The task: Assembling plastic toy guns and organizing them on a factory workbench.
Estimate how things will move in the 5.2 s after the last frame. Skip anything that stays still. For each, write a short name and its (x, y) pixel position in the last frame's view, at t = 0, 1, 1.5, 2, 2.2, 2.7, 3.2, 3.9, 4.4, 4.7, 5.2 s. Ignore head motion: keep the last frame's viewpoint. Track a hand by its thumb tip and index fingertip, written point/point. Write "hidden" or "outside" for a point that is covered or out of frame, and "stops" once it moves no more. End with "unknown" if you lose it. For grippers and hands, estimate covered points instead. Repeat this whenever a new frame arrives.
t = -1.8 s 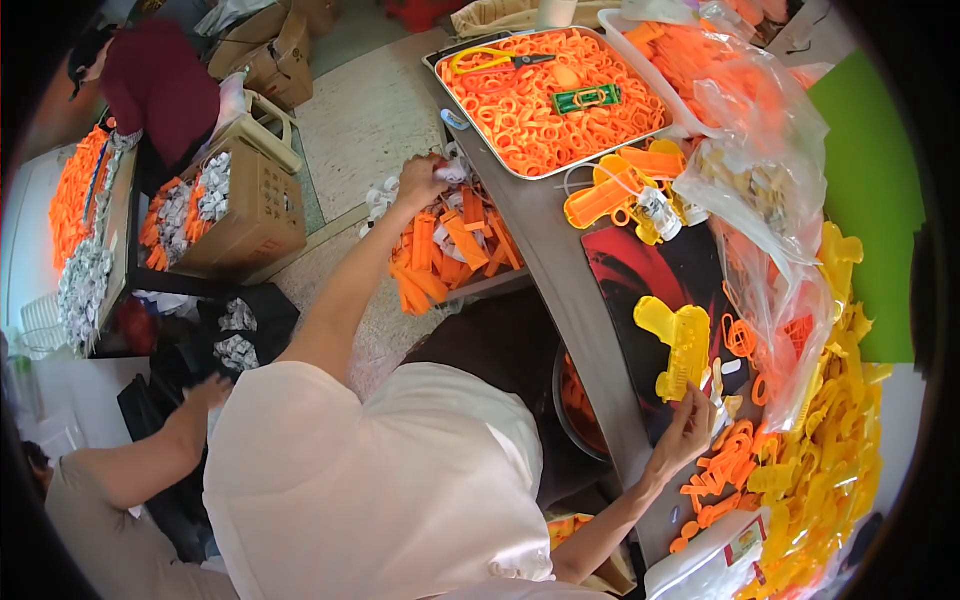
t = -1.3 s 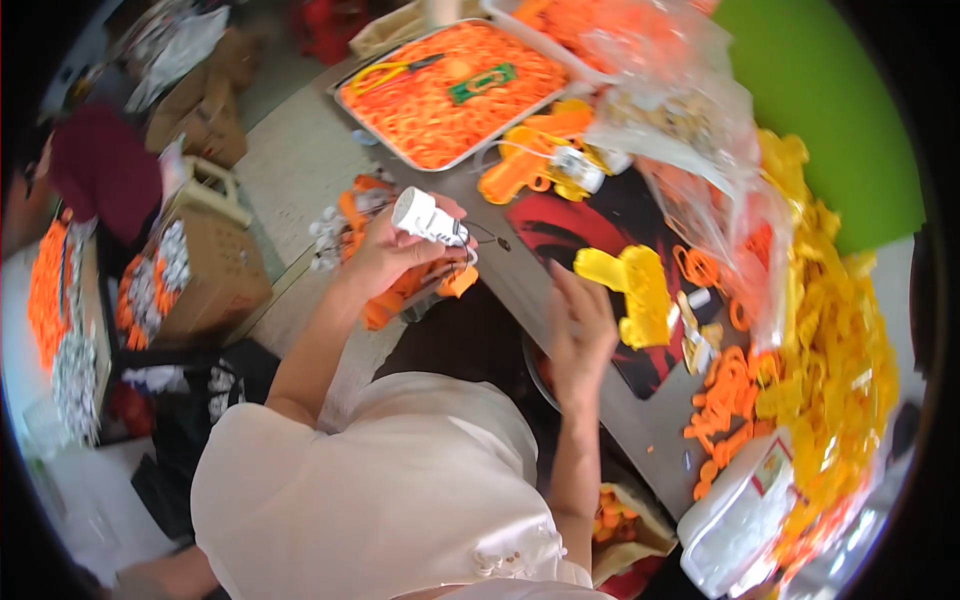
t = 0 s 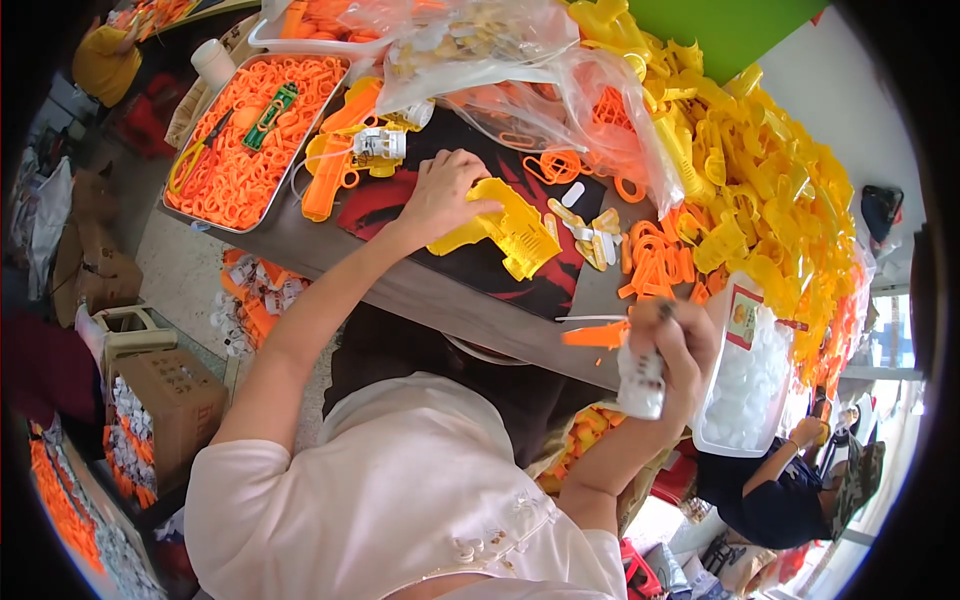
yellow toy gun shell: (502, 222) (483, 206) (477, 216) (496, 207) (506, 212) (459, 203) (478, 194) (497, 198) (497, 198) (497, 198) (488, 198)
white motor unit with tube: (641, 381) (497, 284) (491, 264) (491, 264) (491, 264) (491, 264) (491, 264) (491, 264) (491, 264) (494, 250) (514, 250)
orange toy gun handle: (595, 336) (597, 296) (603, 301) (580, 292) (585, 282) (590, 277) (564, 256) (578, 246) (467, 217) (469, 211) (476, 212)
left hand: (493, 209)/(483, 173) (474, 203)/(472, 181) (474, 213)/(471, 184) (496, 227)/(484, 219) (494, 223)/(484, 217) (558, 210)/(558, 201) (516, 244)/(512, 234) (514, 323)/(537, 317) (468, 240)/(479, 203) (463, 245)/(476, 216) (470, 245)/(488, 217)
right hand: (653, 314)/(644, 315) (507, 240)/(511, 242) (498, 241)/(510, 243) (592, 311)/(613, 280) (592, 314)/(610, 292) (595, 298)/(615, 289) (562, 274)/(585, 270) (570, 261)/(596, 260) (517, 263)/(540, 255) (497, 255)/(530, 254) (525, 218)/(525, 199)

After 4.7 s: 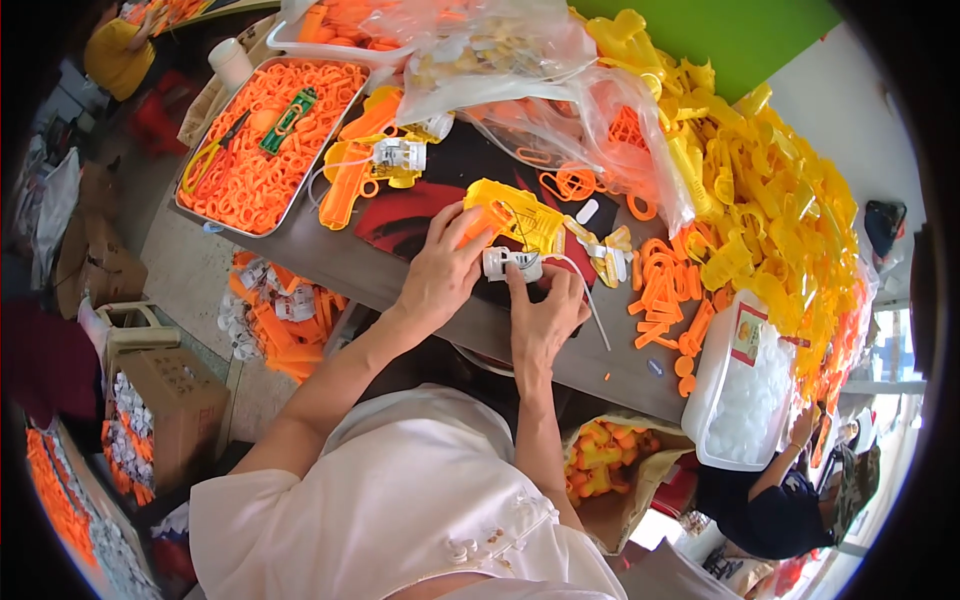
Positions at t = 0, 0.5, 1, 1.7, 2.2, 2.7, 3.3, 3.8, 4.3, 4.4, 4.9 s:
yellow toy gun shell: (518, 213) (506, 214) (495, 211) (502, 218) (502, 220) (525, 229) (532, 235) (533, 251) stops
white motor unit with tube: (511, 265) (531, 266) (529, 266) (528, 266) (528, 269) (540, 256) (555, 253) (563, 241) (550, 212) stops
orange toy gun handle: (483, 225) (489, 226) (487, 226) (489, 220) (489, 224) (494, 225) (500, 227) (503, 229) (466, 249) (460, 251) (453, 258)
left hand: (475, 258)/(489, 230) (482, 258)/(501, 231) (478, 261)/(497, 234) (485, 247)/(496, 224) (479, 252)/(494, 229) (507, 233)/(513, 221) (511, 246)/(512, 235) (516, 243)/(519, 225) (527, 233)/(547, 192) (521, 233)/(542, 196) (522, 239)/(540, 202)
right hand: (508, 269)/(540, 268) (537, 233)/(537, 214) (526, 224)/(521, 209) (530, 236)/(524, 223) (529, 235)/(522, 226) (534, 261)/(545, 227) (571, 242)/(576, 226) (584, 230)/(560, 258) (567, 249)/(575, 228) (564, 251)/(568, 231) (515, 306)/(518, 301)

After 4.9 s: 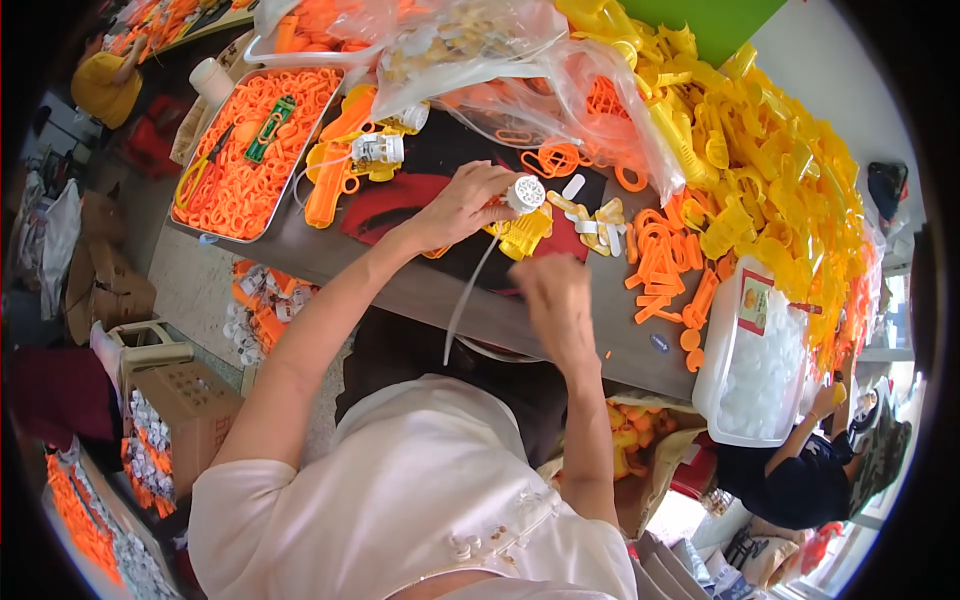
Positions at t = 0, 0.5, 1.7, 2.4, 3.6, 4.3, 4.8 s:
yellow toy gun shell: (519, 229) (507, 228) (523, 235) (522, 223) (504, 244) (517, 230) (505, 219)
white motor unit with tube: (523, 193) (525, 191) (531, 203) (528, 198) (514, 235) (531, 219) (521, 215)
orange toy gun handle: (441, 246) (441, 248) (443, 251) (450, 232) (431, 261) (448, 248) (460, 238)
left hand: (510, 221)/(525, 183) (516, 217)/(524, 179) (517, 220)/(528, 186) (507, 214)/(534, 186) (493, 236)/(513, 215) (506, 210)/(524, 193) (480, 208)/(489, 194)
right hand: (506, 289)/(510, 284) (513, 237)/(518, 229) (526, 258)/(549, 213) (515, 246)/(555, 190) (555, 263)/(576, 231) (685, 233)/(686, 231) (604, 265)/(612, 263)

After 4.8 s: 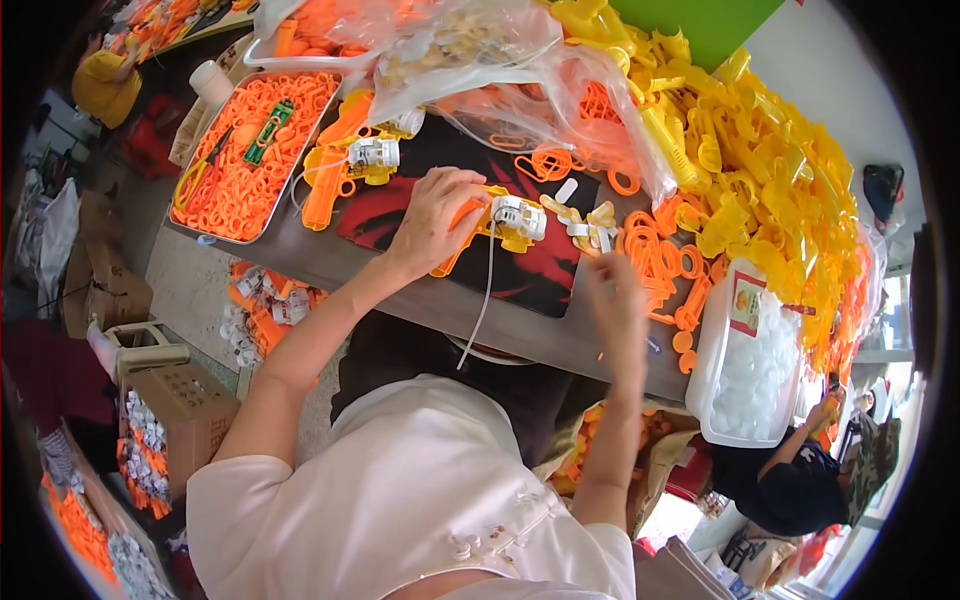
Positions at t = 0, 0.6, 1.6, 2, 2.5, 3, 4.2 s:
yellow toy gun shell: (502, 222) (497, 222) (500, 222) (500, 221) (492, 222) (459, 199) (468, 128)
white motor unit with tube: (519, 217) (522, 222) (526, 226) (525, 226) (507, 218) (496, 216) (502, 131)
orange toy gun handle: (458, 240) (473, 234) (468, 262) (463, 264) (441, 239) (433, 220) hidden
orange ring trigger: hidden (518, 258) hidden hidden (467, 237) hidden hidden
left hand: (478, 211)/(487, 197) (490, 249)/(480, 222) (484, 230)/(479, 212) (495, 233)/(481, 212) (480, 222)/(482, 202) (482, 251)/(491, 237) (455, 148)/(478, 118)
right hand: (601, 268)/(608, 266) (519, 270)/(529, 256) (491, 266)/(497, 250) (502, 277)/(496, 253) (515, 249)/(522, 217) (502, 238)/(510, 209) (520, 242)/(527, 217)

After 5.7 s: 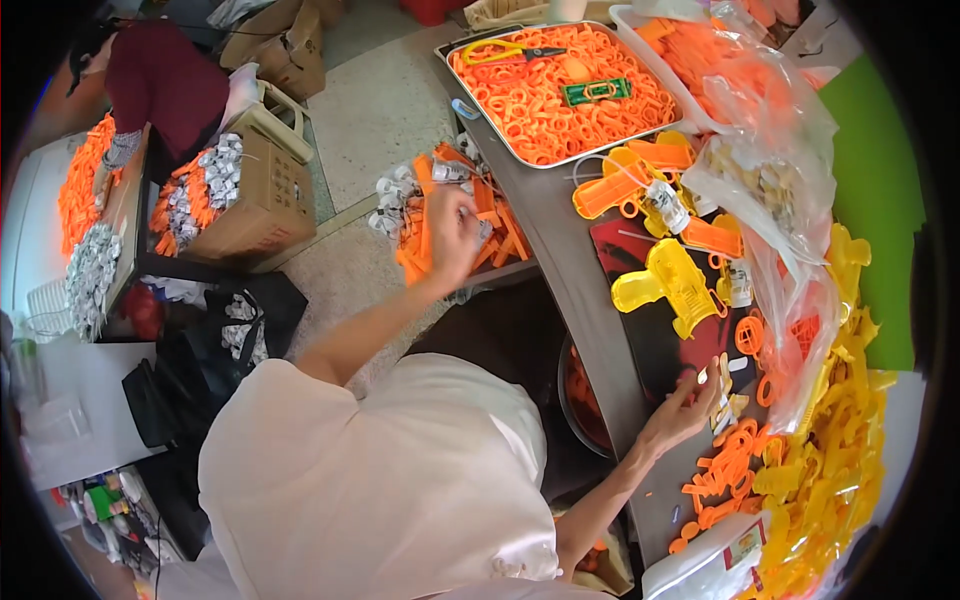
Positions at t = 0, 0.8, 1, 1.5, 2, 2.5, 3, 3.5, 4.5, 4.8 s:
yellow toy gun shell: (670, 282) (670, 282) (670, 282) (670, 282) (670, 282) (670, 282) (670, 283) (679, 320) (690, 322) (694, 328)
white motor unit with tube: (451, 174) (464, 169) (570, 230) (813, 480) (830, 515) (805, 543) (754, 534) (711, 412) (733, 425) (733, 425)
orange toy gun handle: hidden (488, 207) (522, 269) (613, 395) (614, 380) (632, 394) (684, 475) (705, 443) (692, 430) (692, 430)
left hand: (472, 217)/(470, 209) (453, 183)/(453, 151) (519, 228)/(526, 180) (653, 334)/(706, 316) (645, 381)/(684, 412) (687, 431)/(714, 421) (661, 268)/(680, 249) (674, 323)/(691, 297) (669, 309)/(687, 288) (661, 319)/(661, 310)
right hand: (699, 375)/(718, 362) (683, 364)/(688, 349) (612, 325)/(622, 301) (673, 358)/(639, 341) (699, 376)/(684, 373) (699, 429)/(695, 403) (751, 488)/(746, 479) (679, 357)/(676, 355) (659, 328)/(666, 340) (691, 398)/(717, 390)

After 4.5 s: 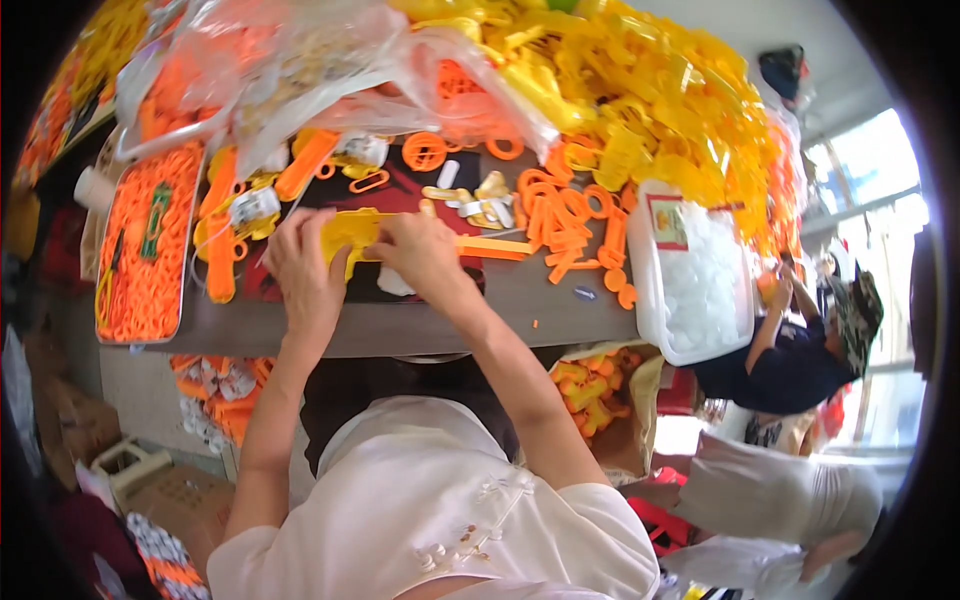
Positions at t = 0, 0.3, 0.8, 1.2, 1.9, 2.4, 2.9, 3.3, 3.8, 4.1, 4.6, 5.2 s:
yellow toy gun shell: (351, 232) (356, 231) (361, 228) (350, 232) (350, 232) (350, 232) (344, 230) (349, 230) (355, 232) (360, 235) (375, 237) (375, 239)
white motor unit with tube: (396, 280) (396, 280) (396, 280) (412, 261) (368, 291) (373, 245) hidden hidden hidden (383, 257) (417, 240) (409, 229)
orange toy gun handle: (492, 247) (492, 247) (482, 230) (481, 215) (346, 256) (345, 250) (353, 244) (355, 242) (351, 236) (355, 234) (362, 230) (365, 231)
left hand: (343, 242)/(328, 218) (352, 252)/(343, 249) (377, 249)/(359, 237) (427, 282)/(424, 247) (344, 260)/(327, 226) (354, 269)/(333, 237) (360, 259)/(350, 239) (362, 258)/(355, 238) (359, 251)/(354, 232) (362, 254)/(359, 241) (382, 264)/(382, 244) (375, 265)/(387, 235)
right hand: (365, 253)/(384, 247) (453, 241)/(456, 209) (515, 236)/(512, 219) (518, 227)/(514, 207) (412, 308)/(407, 261) (412, 226)/(413, 202) (387, 224)/(378, 212) (385, 220)/(374, 205) (392, 231)/(385, 201) (416, 243)/(418, 199) (441, 260)/(445, 230) (432, 238)/(436, 214)

